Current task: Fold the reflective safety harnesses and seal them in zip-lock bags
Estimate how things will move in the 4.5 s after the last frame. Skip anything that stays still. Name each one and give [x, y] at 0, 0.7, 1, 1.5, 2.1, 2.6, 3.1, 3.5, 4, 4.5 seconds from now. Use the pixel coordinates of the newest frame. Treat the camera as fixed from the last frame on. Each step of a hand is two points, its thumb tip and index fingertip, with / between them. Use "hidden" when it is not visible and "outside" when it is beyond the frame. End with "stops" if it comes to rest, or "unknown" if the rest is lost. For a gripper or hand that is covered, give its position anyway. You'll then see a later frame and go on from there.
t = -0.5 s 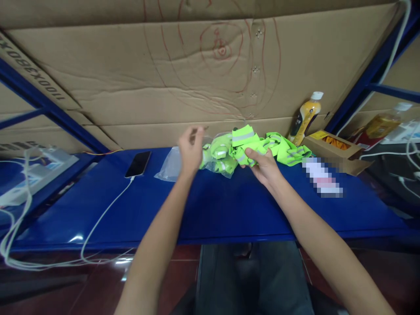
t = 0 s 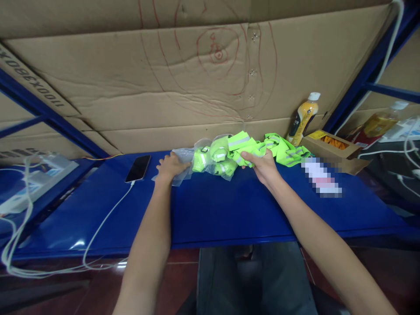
neon green reflective harness: [245, 149] [252, 152] [251, 154] [248, 163] [245, 165] [237, 165] [238, 168] [238, 162] [231, 171] [234, 168]
clear zip-lock bag: [176, 168] [224, 153] [223, 157] [216, 163] [214, 168] [211, 168] [213, 170] [217, 163] [209, 171] [215, 165]
left hand: [191, 164]/[175, 155] [225, 165]/[223, 131] [234, 170]/[225, 134] [225, 167]/[230, 145] [239, 171]/[239, 154] [235, 173]/[231, 155] [235, 177]/[235, 157] [237, 178]/[231, 141] [234, 173]/[242, 158] [232, 173]/[229, 158]
right hand: [240, 154]/[245, 152] [247, 160]/[252, 145] [243, 163]/[249, 148] [242, 174]/[246, 159] [238, 171]/[240, 159] [234, 171]/[238, 165] [235, 171]/[240, 172] [236, 163]/[240, 163] [234, 178]/[234, 178] [232, 173]/[231, 168]

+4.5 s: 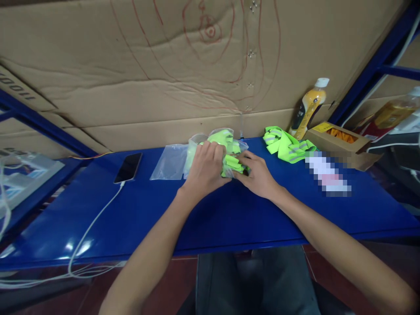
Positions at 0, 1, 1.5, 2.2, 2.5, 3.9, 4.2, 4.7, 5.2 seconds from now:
neon green reflective harness: [231, 166] [231, 172] [229, 164] [224, 166] [218, 174] [225, 184] [225, 190] [228, 188] [231, 178]
clear zip-lock bag: [210, 164] [212, 170] [212, 163] [212, 164] [215, 173] [224, 184] [225, 190] [228, 187] [231, 176]
left hand: [230, 172]/[226, 155] [229, 178]/[229, 160] [233, 174]/[224, 149] [233, 169]/[226, 158] [229, 172]/[232, 170] [240, 162]/[218, 171] [239, 159]/[231, 168] [232, 159]/[212, 167] [234, 156]/[229, 156]
right hand: [229, 172]/[228, 167] [230, 167]/[227, 165] [235, 163]/[233, 152] [229, 171]/[227, 170] [233, 174]/[232, 177] [237, 159]/[238, 166] [234, 159]/[235, 166] [235, 157]/[243, 154] [239, 152]/[238, 156]

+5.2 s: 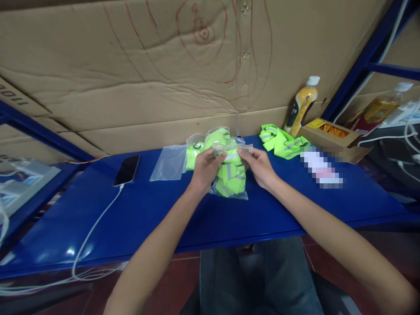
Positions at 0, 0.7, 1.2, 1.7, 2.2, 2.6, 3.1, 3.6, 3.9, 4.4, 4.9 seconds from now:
neon green reflective harness: [230, 175] [231, 185] [236, 177] [234, 175] [233, 175] [234, 176] [236, 181] [238, 187] [241, 179] [241, 151] [246, 146]
clear zip-lock bag: [230, 173] [231, 183] [236, 175] [235, 173] [233, 173] [235, 174] [236, 179] [239, 186] [241, 177] [241, 149] [246, 145]
left hand: [232, 154]/[227, 154] [234, 160]/[225, 160] [224, 149]/[224, 153] [221, 148]/[219, 150] [215, 145]/[218, 149] [221, 148]/[220, 150] [230, 152]/[225, 154] [236, 158]/[229, 158] [239, 158]/[232, 162] [217, 143]/[219, 145] [237, 167]/[230, 146]
right hand: [237, 149]/[236, 154] [234, 158]/[236, 159] [236, 153]/[236, 152] [243, 148]/[242, 151] [245, 146]/[243, 153] [243, 148]/[242, 150] [237, 153]/[237, 155] [233, 158]/[237, 158] [239, 150]/[242, 150] [243, 144]/[251, 142] [241, 145]/[250, 147]

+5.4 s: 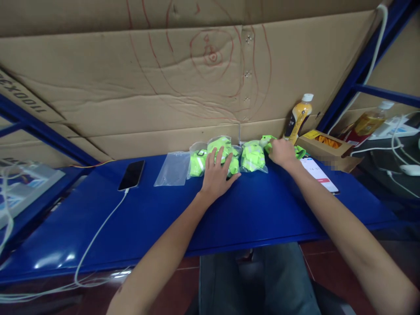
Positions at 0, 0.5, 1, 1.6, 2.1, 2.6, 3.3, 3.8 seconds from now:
neon green reflective harness: [279, 147] [287, 88] [254, 104] [237, 121] [234, 101] [232, 109] [234, 100] [240, 120]
left hand: [240, 173]/[232, 154] [262, 134]/[246, 111] [234, 121]/[226, 110] [211, 88]/[210, 113] [215, 86]/[214, 93] [229, 110]/[227, 112] [222, 106]/[218, 122] [228, 125]/[228, 112]
right hand: [272, 149]/[273, 145] [302, 49]/[306, 53] [289, 79]/[291, 74] [243, 104]/[245, 107] [226, 115]/[236, 122] [235, 105]/[235, 105] [222, 117]/[226, 116] [234, 112]/[236, 118]

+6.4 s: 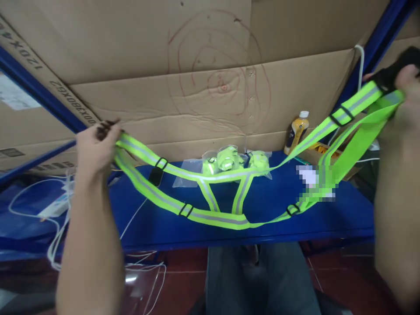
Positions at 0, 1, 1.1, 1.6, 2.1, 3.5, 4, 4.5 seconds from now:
neon green reflective harness: [230, 192] [240, 184] [240, 185] [240, 182] [242, 175] [240, 172] [237, 170] [239, 162]
left hand: [123, 126]/[123, 127] [224, 137]/[222, 127] [224, 138]/[222, 127] [232, 145]/[236, 126] [233, 141]/[225, 137] [238, 133]/[235, 140] [237, 144]/[230, 145] [236, 135]/[231, 143]

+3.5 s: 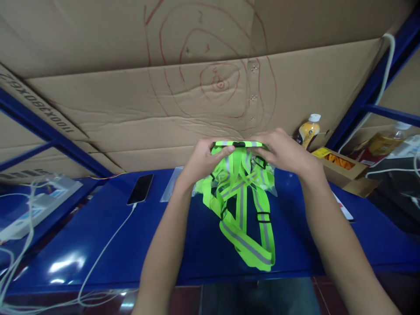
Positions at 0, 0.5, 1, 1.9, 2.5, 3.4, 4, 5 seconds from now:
neon green reflective harness: [241, 194] [237, 193] [240, 182] [235, 172] [239, 170] [234, 163] [232, 165] [241, 149]
left hand: [238, 145]/[234, 152] [238, 159]/[228, 159] [237, 148]/[229, 156] [235, 157]/[226, 150] [231, 144]/[232, 145] [238, 155]/[232, 153] [230, 146]/[232, 156] [236, 154]/[237, 149]
right hand: [251, 150]/[249, 156] [240, 169]/[235, 156] [250, 150]/[231, 144] [240, 160]/[230, 145] [248, 149]/[226, 142] [242, 162]/[226, 143] [238, 157]/[228, 152] [252, 148]/[239, 143]

